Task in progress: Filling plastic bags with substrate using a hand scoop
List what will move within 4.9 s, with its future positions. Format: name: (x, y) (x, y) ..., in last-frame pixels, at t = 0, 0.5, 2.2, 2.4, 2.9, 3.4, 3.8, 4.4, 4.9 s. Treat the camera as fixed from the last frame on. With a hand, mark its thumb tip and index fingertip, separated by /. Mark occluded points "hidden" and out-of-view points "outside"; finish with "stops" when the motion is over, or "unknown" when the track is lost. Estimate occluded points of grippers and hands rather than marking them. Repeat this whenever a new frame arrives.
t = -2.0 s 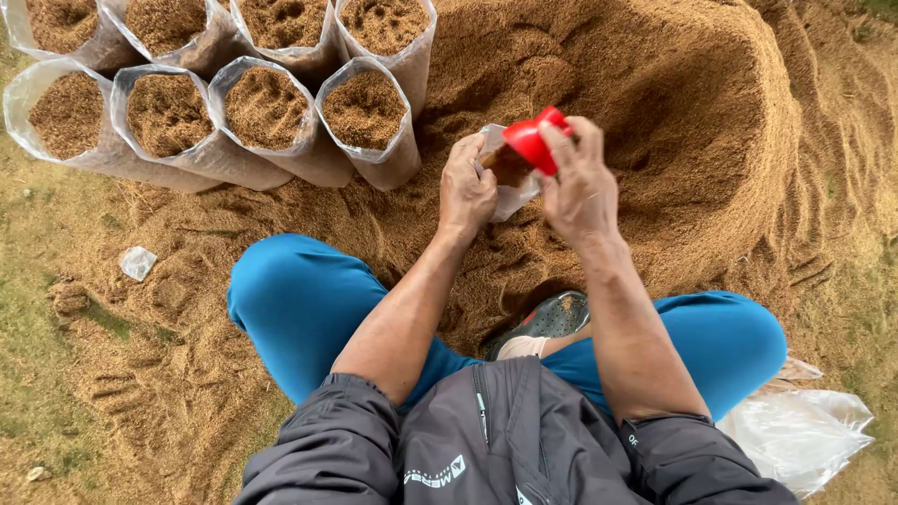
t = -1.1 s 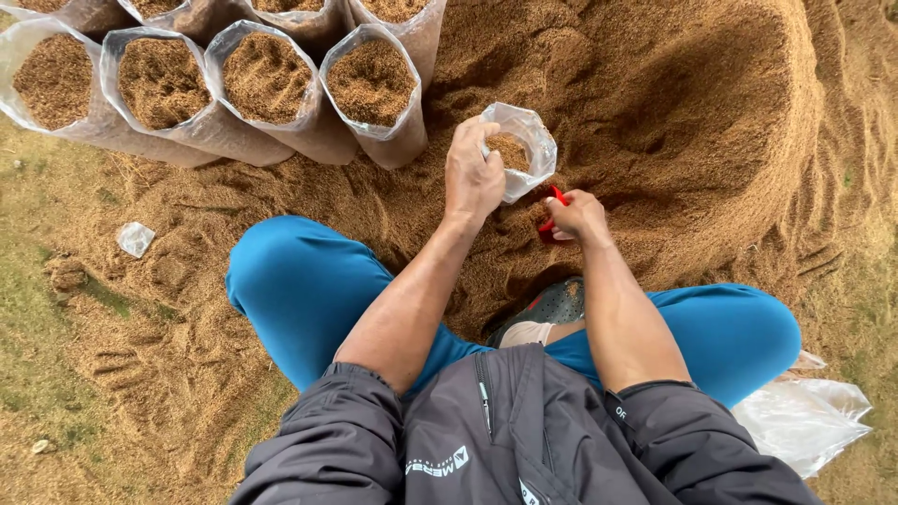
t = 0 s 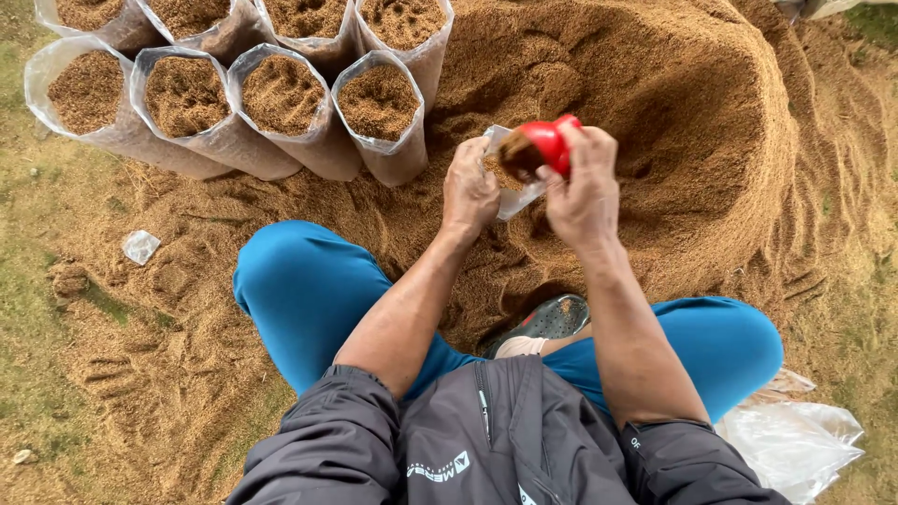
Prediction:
red plastic funnel scoop: (544, 144) (578, 151) (596, 169) stops
clear plastic bag of substrate: (511, 174) (504, 171) (513, 185) (518, 182) (514, 181) (523, 170) (526, 174) (535, 183) (532, 195)
left hand: (483, 175)/(490, 135) (485, 179)/(464, 157) (485, 170)/(479, 170) (493, 192)/(484, 191) (487, 162)/(487, 167) (497, 177)/(487, 178) (498, 170)/(499, 173) (501, 174)/(499, 179) (503, 177)/(504, 184)
right hand: (541, 157)/(562, 122) (569, 159)/(597, 141) (520, 177)/(504, 170) (496, 186)/(490, 184) (500, 192)/(497, 192) (496, 170)/(494, 174) (506, 191)/(506, 205) (508, 202)/(512, 189) (516, 197)/(519, 194)

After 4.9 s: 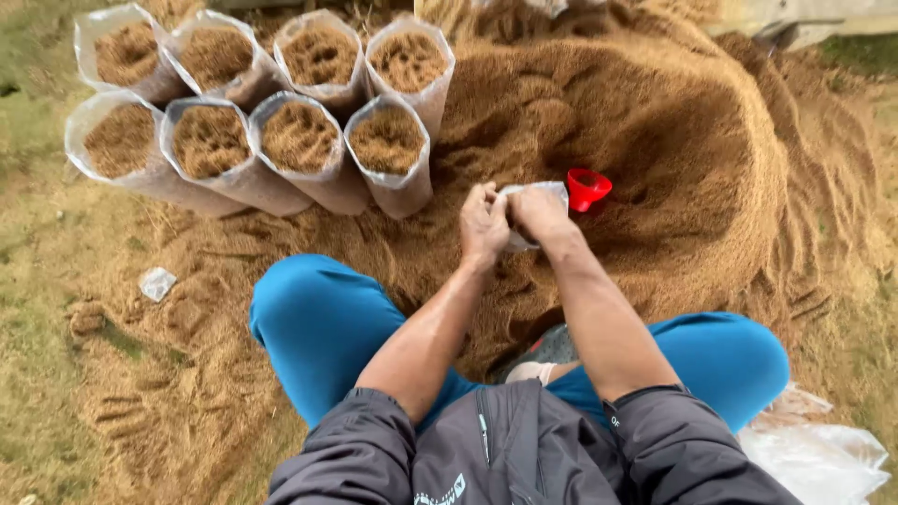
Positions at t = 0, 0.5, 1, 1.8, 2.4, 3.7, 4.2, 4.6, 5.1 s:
red plastic funnel scoop: (586, 189) (586, 189) (586, 189) (586, 189) (583, 185) (596, 71) (583, 108) (545, 43) (561, 115)
clear plastic bag of substrate: (530, 210) (527, 207) (525, 204) (520, 205) (516, 197) (525, 198) stops
left hand: (500, 194)/(501, 200) (493, 206)/(495, 206) (488, 195)/(491, 194) (487, 190)/(486, 192) (530, 223)/(527, 229) (531, 203)/(520, 205) (534, 197)/(523, 189) (529, 195)/(517, 177) (532, 176)/(520, 174)
right hand: (516, 214)/(519, 212) (514, 219)/(512, 209) (516, 229)/(513, 229) (514, 225)/(502, 217) (583, 189)/(594, 208) (613, 92)/(609, 58) (593, 135)/(590, 99) (563, 60)/(550, 27) (581, 137)/(563, 113)

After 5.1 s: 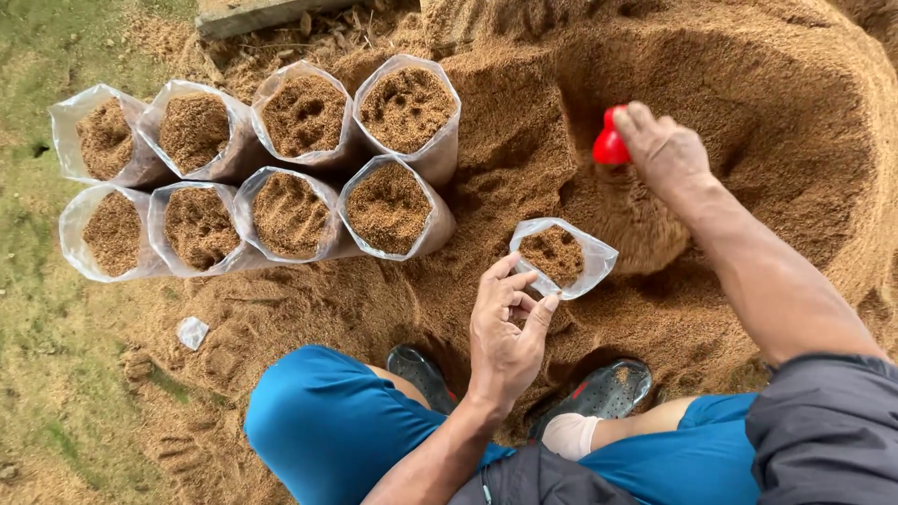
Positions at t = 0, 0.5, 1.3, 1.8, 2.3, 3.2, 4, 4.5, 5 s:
red plastic funnel scoop: (613, 139) (521, 45) (470, 62) (559, 100) (636, 53) (676, 10) (578, 40) (646, 67) (709, 101)
left hand: (553, 298)/(540, 284) (548, 289)/(529, 263) (541, 280)/(526, 252) (540, 278)/(525, 253) (542, 280)/(529, 255) (550, 278)/(538, 255) (551, 279)/(539, 255) (549, 280)/(535, 254) (537, 281)/(522, 260)
right hand: (647, 146)/(622, 116) (546, 46)/(525, 12) (483, 57)/(459, 39) (579, 99)/(549, 81) (668, 43)/(662, 14) (685, 45)/outside (607, 47)/(579, 13) (677, 77)/(655, 46) (725, 123)/(728, 86)

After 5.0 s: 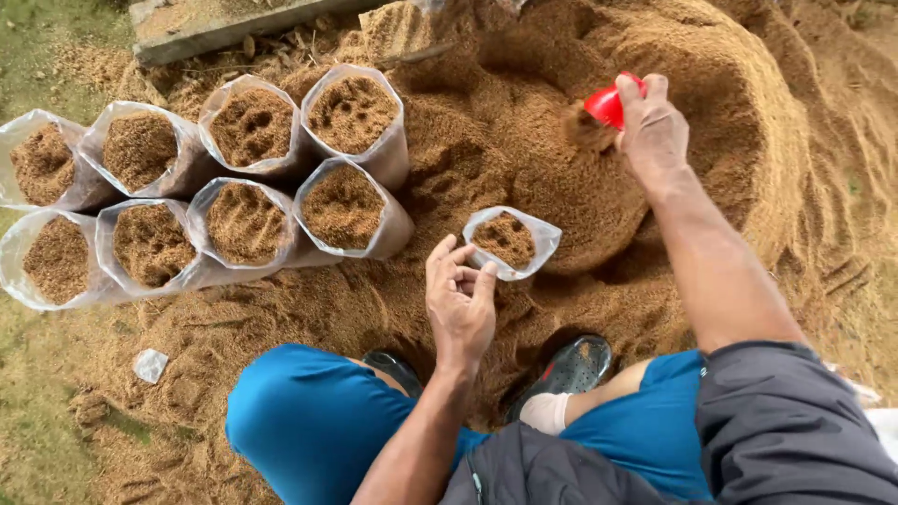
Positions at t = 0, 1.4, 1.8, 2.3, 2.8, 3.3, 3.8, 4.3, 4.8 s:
red plastic funnel scoop: (613, 104) (618, 209) (585, 218) (565, 214) (631, 233) stops
clear plastic bag of substrate: (509, 241) (509, 248) (514, 235) (514, 230) (513, 227) (527, 224) (527, 220) (523, 227) (520, 225)
left hand: (490, 264)/(475, 248) (489, 283)/(485, 245) (493, 267)/(481, 220) (494, 262)/(478, 216) (487, 250)/(481, 255) (489, 250)/(493, 260) (490, 253)/(492, 266) (493, 256)/(490, 257) (473, 247)/(487, 238)
right hand: (629, 121)/(626, 91) (622, 206)/(626, 197) (589, 219)/(594, 198) (556, 224)/(577, 192) (547, 205)/(568, 205) (512, 272)/(508, 246) (521, 274)/(515, 232) (544, 254)/(542, 253) (513, 292)/(514, 255)

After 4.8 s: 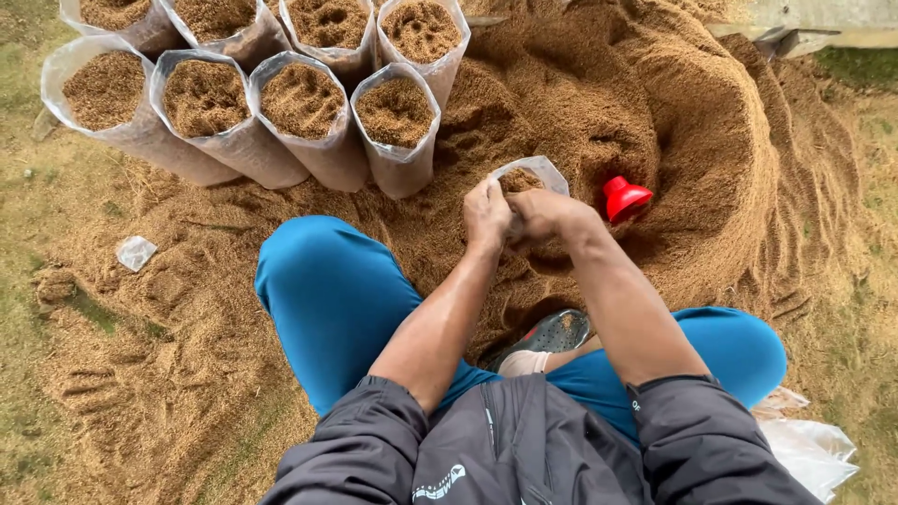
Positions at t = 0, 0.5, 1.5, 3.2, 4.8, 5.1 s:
red plastic funnel scoop: (626, 198) (626, 198) (626, 198) (626, 198) (673, 142) (622, 174)
clear plastic bag of substrate: (528, 189) (532, 182) (525, 190) (538, 189) (551, 184) (551, 184)
left hand: (494, 184)/(502, 186) (521, 184)/(485, 185) (490, 174)/(495, 168) (501, 179)/(500, 165) (544, 224)/(531, 194) (544, 231)/(534, 202)
right hand: (511, 248)/(516, 220) (546, 221)/(542, 208) (539, 219)/(536, 206) (519, 223)/(511, 202) (676, 140)/(696, 135) (599, 192)/(615, 179)

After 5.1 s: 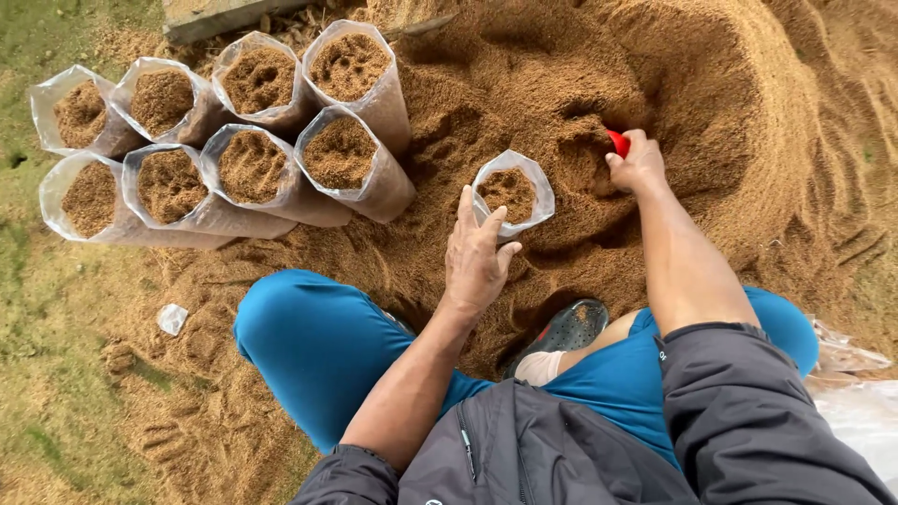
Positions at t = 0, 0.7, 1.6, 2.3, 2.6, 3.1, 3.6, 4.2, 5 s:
red plastic funnel scoop: (617, 143) (591, 168) (567, 182) (557, 208) stops
clear plastic bag of substrate: (511, 195) (511, 211) (512, 201) (510, 195) (509, 194) (511, 198) (509, 196) (512, 194) (513, 177)
left hand: (518, 239)/(503, 210) (492, 227)/(481, 191) (494, 223)/(484, 185) (494, 219)/(491, 186) (494, 219)/(491, 186) (494, 222)/(491, 189) (494, 222)/(492, 188) (490, 214)/(486, 176) (493, 217)/(484, 169)
right hand: (608, 159)/(624, 140) (608, 143)/(606, 133) (603, 169)/(622, 143) (574, 115)/(570, 109) (574, 126)/(570, 123) (600, 125)/(598, 117) (614, 143)/(617, 131) (527, 180)/(504, 188) (519, 212)/(514, 210)

